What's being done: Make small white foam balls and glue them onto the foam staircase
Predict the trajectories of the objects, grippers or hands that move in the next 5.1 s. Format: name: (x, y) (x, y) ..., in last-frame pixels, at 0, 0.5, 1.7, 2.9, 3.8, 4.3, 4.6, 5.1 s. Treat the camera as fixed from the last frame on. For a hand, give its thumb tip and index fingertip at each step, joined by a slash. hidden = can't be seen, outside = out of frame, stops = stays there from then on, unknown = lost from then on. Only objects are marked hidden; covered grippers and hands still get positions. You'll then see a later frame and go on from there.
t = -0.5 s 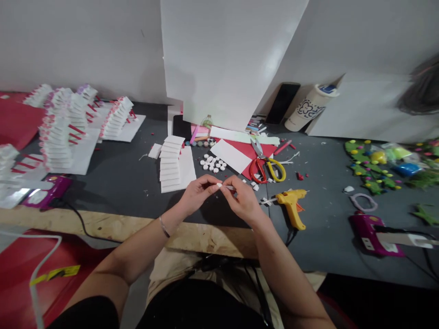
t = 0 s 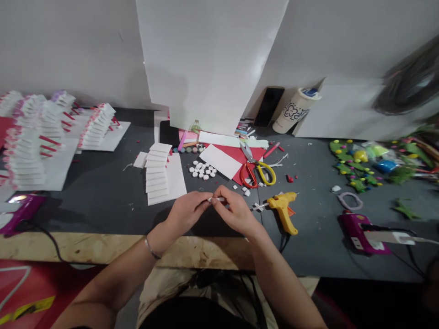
left hand: (210, 203)/(215, 200) (205, 194)/(205, 193) (212, 199)/(209, 197) (207, 195)/(205, 192) (210, 197)/(210, 196) (213, 200)/(212, 199) (212, 200)/(211, 196) (210, 200)/(209, 194)
right hand: (213, 202)/(216, 205) (219, 197)/(217, 197) (212, 198)/(213, 209) (208, 193)/(207, 198) (214, 194)/(216, 203) (213, 196)/(213, 202) (212, 198)/(211, 200) (211, 194)/(211, 195)

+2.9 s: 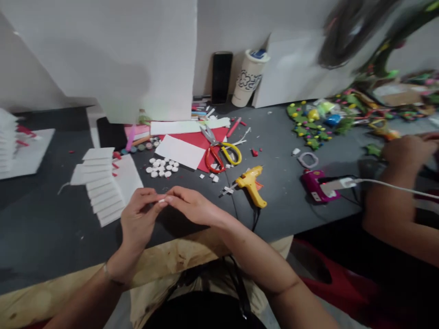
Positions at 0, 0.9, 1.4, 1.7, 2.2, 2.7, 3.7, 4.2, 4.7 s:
left hand: (166, 201)/(164, 197) (169, 202)/(170, 200) (171, 205)/(171, 204) (169, 206)/(169, 201) (170, 205)/(169, 199) (173, 205)/(174, 195) (169, 204)/(170, 188) (169, 203)/(171, 200) (169, 198)/(170, 200)
right hand: (164, 199)/(166, 204) (170, 199)/(176, 207) (170, 202)/(173, 207) (169, 204)/(170, 206) (167, 199)/(167, 200) (169, 197)/(172, 200) (169, 198)/(173, 198) (166, 200)/(171, 195) (171, 197)/(168, 199)

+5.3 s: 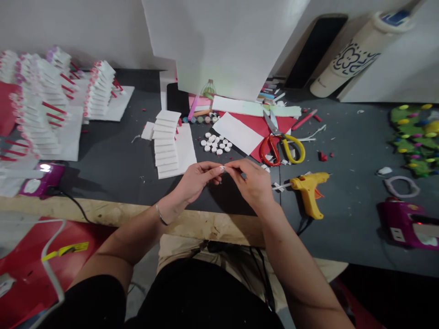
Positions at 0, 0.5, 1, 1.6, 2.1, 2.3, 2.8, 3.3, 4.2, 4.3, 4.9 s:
small white foam ball rolled from a strip: (222, 168) (223, 167) (220, 169) (221, 168) (212, 160) (211, 159) (209, 156) (215, 166) (221, 164) (227, 162) (219, 170)
left hand: (226, 169)/(225, 170) (225, 168)/(225, 168) (222, 169)/(225, 166) (222, 170)/(223, 171) (211, 161)/(215, 161) (210, 159)/(214, 159) (210, 158)/(211, 158) (214, 169)/(219, 164) (217, 167)/(220, 157) (211, 163)/(214, 152) (217, 175)/(219, 162)
right hand: (227, 168)/(224, 170) (226, 169)/(223, 171) (225, 170)/(221, 171) (224, 171)/(222, 173) (240, 159)/(238, 161) (265, 161)/(260, 158) (274, 148)/(281, 144) (230, 165)/(226, 168) (224, 162)/(226, 170) (229, 159)/(228, 166) (220, 174)/(226, 177)

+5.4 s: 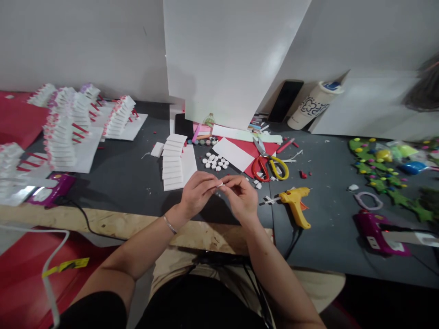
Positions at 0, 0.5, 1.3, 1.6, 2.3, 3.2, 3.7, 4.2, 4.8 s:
small white foam ball rolled from a strip: (220, 185) (222, 184) (223, 180) (221, 180) (220, 179) (220, 180) (218, 178) stops
left hand: (219, 187)/(223, 184) (223, 189)/(225, 182) (219, 186)/(224, 185) (221, 184)/(219, 178) (221, 184)/(225, 174) (221, 182)/(221, 181) (221, 182)/(220, 174) stops
right hand: (221, 186)/(226, 189) (223, 188)/(229, 188) (224, 181)/(221, 180) (223, 182)/(221, 179) (224, 178)/(223, 179) (226, 180)/(224, 179) (225, 181)/(222, 180) (224, 178)/(221, 178) (291, 206)/(299, 195)

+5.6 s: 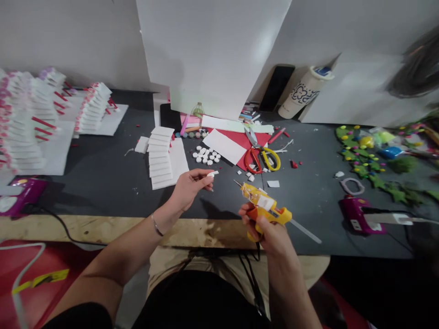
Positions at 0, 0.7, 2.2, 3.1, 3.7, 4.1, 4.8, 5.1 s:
yellow hot glue gun: (264, 204) (243, 207) hidden (277, 197) (280, 186) stops
right hand: (256, 212)/(242, 208) (222, 217)/(230, 215) unknown

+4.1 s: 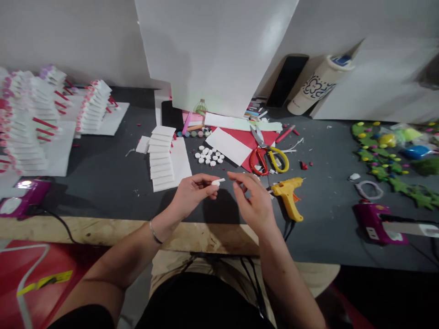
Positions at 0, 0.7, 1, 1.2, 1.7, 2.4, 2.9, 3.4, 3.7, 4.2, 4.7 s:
small white foam ball rolled from a strip: (216, 183) (216, 182) (214, 181) (213, 182) (213, 182) (214, 183) (214, 183) (213, 184) (213, 183) (209, 175) (201, 174)
left hand: (220, 188)/(219, 181) (220, 187)/(219, 180) (219, 186)/(215, 181) (219, 187)/(213, 183) (219, 187)/(215, 178) (220, 187)/(217, 180) (221, 188)/(217, 182) (222, 188)/(216, 183) (221, 187)/(214, 183) (210, 175)/(212, 174) (200, 165)/(202, 177)
right hand: (236, 185)/(226, 175) (237, 191)/(220, 183) (235, 191)/(217, 183) (233, 191)/(216, 183) (232, 193)/(215, 183) (234, 193)/(217, 182) (234, 194)/(217, 184) (234, 193)/(216, 185) (232, 186)/(227, 182) (231, 184)/(232, 188) (224, 185)/(225, 190)

